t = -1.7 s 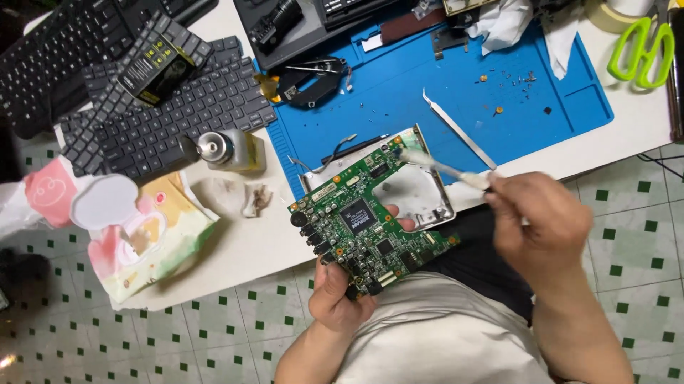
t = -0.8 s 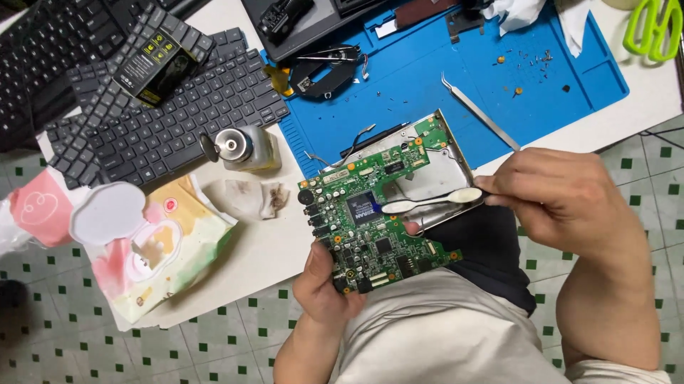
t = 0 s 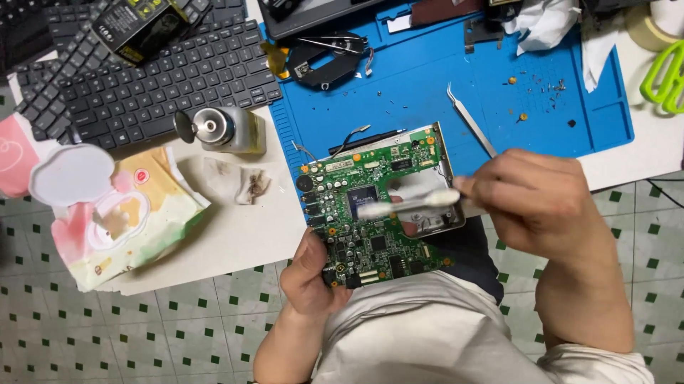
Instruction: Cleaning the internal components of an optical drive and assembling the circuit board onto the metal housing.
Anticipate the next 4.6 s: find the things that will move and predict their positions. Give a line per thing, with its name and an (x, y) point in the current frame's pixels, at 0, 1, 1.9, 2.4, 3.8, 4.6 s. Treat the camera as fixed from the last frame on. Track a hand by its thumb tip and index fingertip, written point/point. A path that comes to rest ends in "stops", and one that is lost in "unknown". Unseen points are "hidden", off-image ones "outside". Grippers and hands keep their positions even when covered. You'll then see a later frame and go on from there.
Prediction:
green circuit board: (368, 213) (389, 221) (386, 214) (335, 210) (356, 206) (330, 201)
white toothbrush: (430, 199) (456, 188) (440, 212) (439, 194) (451, 196) (405, 237)
left hand: (338, 268)/(314, 240) (360, 277)/(335, 239) (346, 267)/(333, 233) (296, 258)/(296, 243) (300, 225)/(329, 254) (310, 243)/(338, 176)
right hand: (469, 185)/(475, 202) (506, 175)/(493, 182) (496, 193)/(469, 201) (486, 189)/(468, 185) (491, 191)/(489, 199) (441, 240)/(431, 241)

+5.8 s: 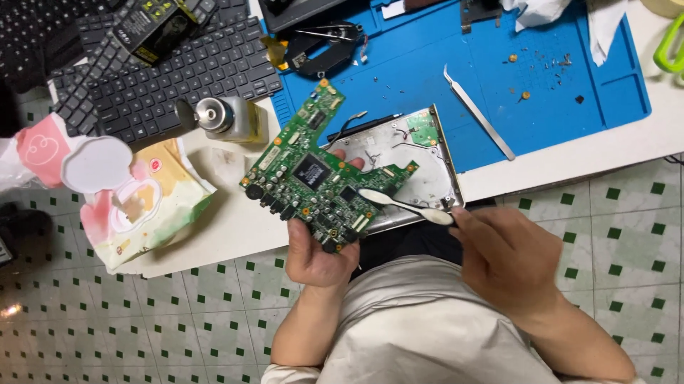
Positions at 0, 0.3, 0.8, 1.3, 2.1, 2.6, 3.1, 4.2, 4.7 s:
green circuit board: (314, 180) (296, 175) (307, 167) (310, 171) (308, 175) (307, 173) (309, 176) (304, 180) (313, 178)
white toothbrush: (423, 212) (444, 209) (426, 196) (422, 201) (435, 205) (431, 208) (424, 215) (434, 200) (409, 222)
left hand: (297, 223)/(312, 156) (276, 219)/(289, 151) (290, 205)/(293, 147) (294, 208)/(296, 149) (290, 218)/(302, 151) (290, 218)/(301, 149) (291, 218)/(307, 151) (284, 218)/(289, 155) (295, 218)/(300, 154)
right hand: (459, 221)/(454, 217) (478, 222)/(476, 214) (453, 209)/(455, 212) (462, 228)/(452, 223) (474, 211)/(462, 212) (473, 216)/(457, 218) (456, 220)/(453, 227) (463, 216)/(465, 208) (446, 238)/(439, 230)

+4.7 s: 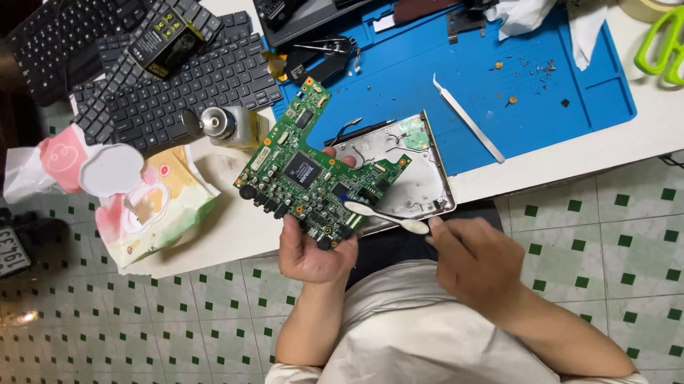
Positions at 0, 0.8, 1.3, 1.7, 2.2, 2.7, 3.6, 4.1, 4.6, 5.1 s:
green circuit board: (309, 178) (318, 171) (312, 174) (319, 174) (386, 187) (395, 196) (393, 190) (376, 174) (375, 178) (362, 169)
white toothbrush: (403, 222) (421, 192) (384, 226) (421, 190) (404, 215) (423, 202) (432, 194) (423, 223) (437, 227) (417, 237)
left hand: (291, 216)/(296, 156) (294, 206)/(304, 149) (277, 210)/(297, 151) (278, 204)/(300, 148) (312, 171)/(326, 168) (317, 170)/(335, 166) (316, 168)/(335, 164) (301, 172)/(333, 164) (304, 173)/(369, 151) (296, 178)/(364, 145)
right hand: (439, 237)/(431, 229) (450, 216)/(449, 203) (427, 245)/(411, 229) (455, 205)/(458, 211) (448, 195)/(427, 202) (493, 182)/(456, 190) (468, 171)/(474, 186) (479, 219)/(454, 215) (482, 224)/(473, 227) (448, 235)/(449, 241)

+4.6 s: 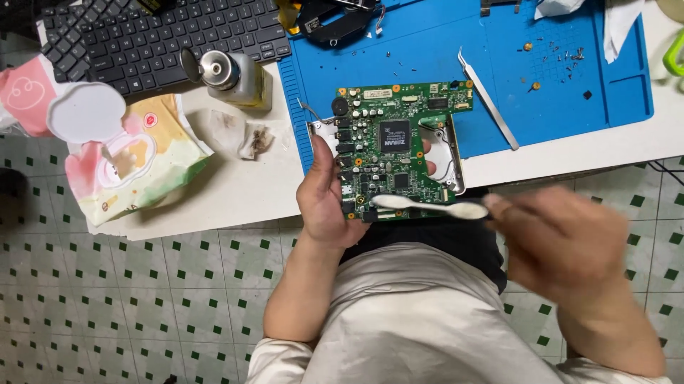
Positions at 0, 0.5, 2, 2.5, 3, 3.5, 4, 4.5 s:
green circuit board: (393, 149) (381, 138) (386, 162) (389, 171) (395, 183) (397, 188) (399, 193) (394, 185)
white toothbrush: (450, 208) (425, 217) (428, 197) (471, 178) (457, 171) (454, 181) (453, 187) (485, 158)
left hand: (317, 137)/(389, 120) (310, 140)/(386, 112) (340, 205)/(322, 188) (319, 178)/(347, 177) (318, 181)/(345, 198) (317, 182)/(359, 177) (316, 184)/(322, 231) (323, 176)/(319, 222)
right hand: (499, 208)/(489, 210) (458, 218)/(459, 223) (461, 204)/(458, 211) (505, 196)/(511, 183) (504, 157)/(506, 162) (517, 163)/(501, 167) (528, 177)/(490, 171) (546, 150)/(536, 160)

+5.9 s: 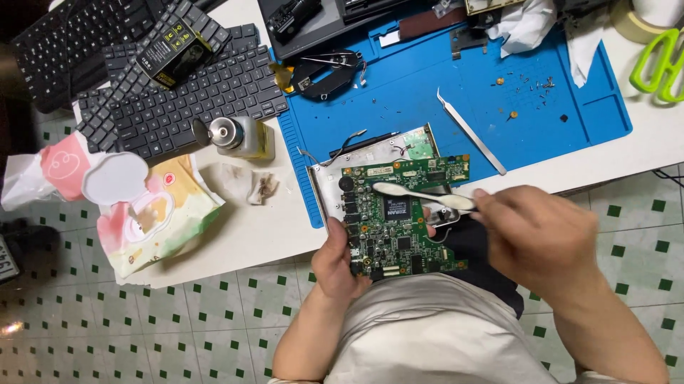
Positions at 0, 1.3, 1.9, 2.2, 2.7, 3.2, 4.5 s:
white toothbrush: (444, 198) (433, 182) (419, 194) (430, 193) (436, 215) (451, 188) (416, 134)
left hand: (334, 228)/(339, 202) (363, 260)/(339, 226) (330, 205)/(368, 217) (326, 204)/(351, 229) (315, 206)/(350, 181) (321, 202)/(395, 188) (332, 195)/(359, 198)
right hand: (483, 204)/(473, 198) (469, 177)/(473, 192) (462, 190)/(451, 198) (474, 183)/(468, 198) (489, 212)/(464, 212) (485, 179)/(478, 172) (451, 90)/(429, 110)

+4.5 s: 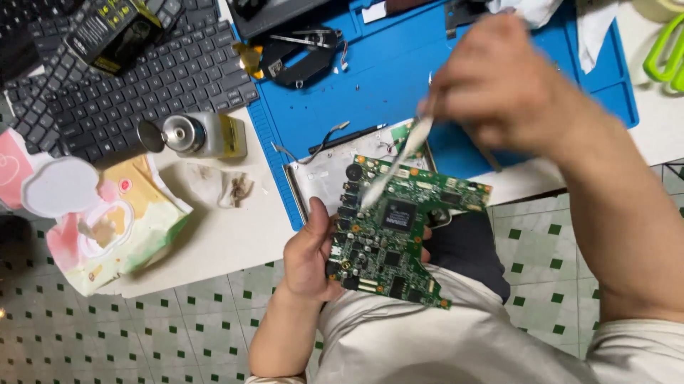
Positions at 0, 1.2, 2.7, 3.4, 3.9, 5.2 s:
green circuit board: (394, 228) (367, 141) (358, 134) (346, 121) (330, 119) (289, 70)
white toothbrush: (413, 144) (400, 43) outside (420, 32) outside outside
left hand: (318, 204)/(347, 202) (296, 100)/(313, 152) (272, 119)/(320, 161) (266, 121)/(325, 149) (259, 136)/(299, 127) (228, 105)/(289, 47)
right hand: (453, 95)/(427, 116) (462, 31)/(423, 16) outside outside/(455, 7) outside outside

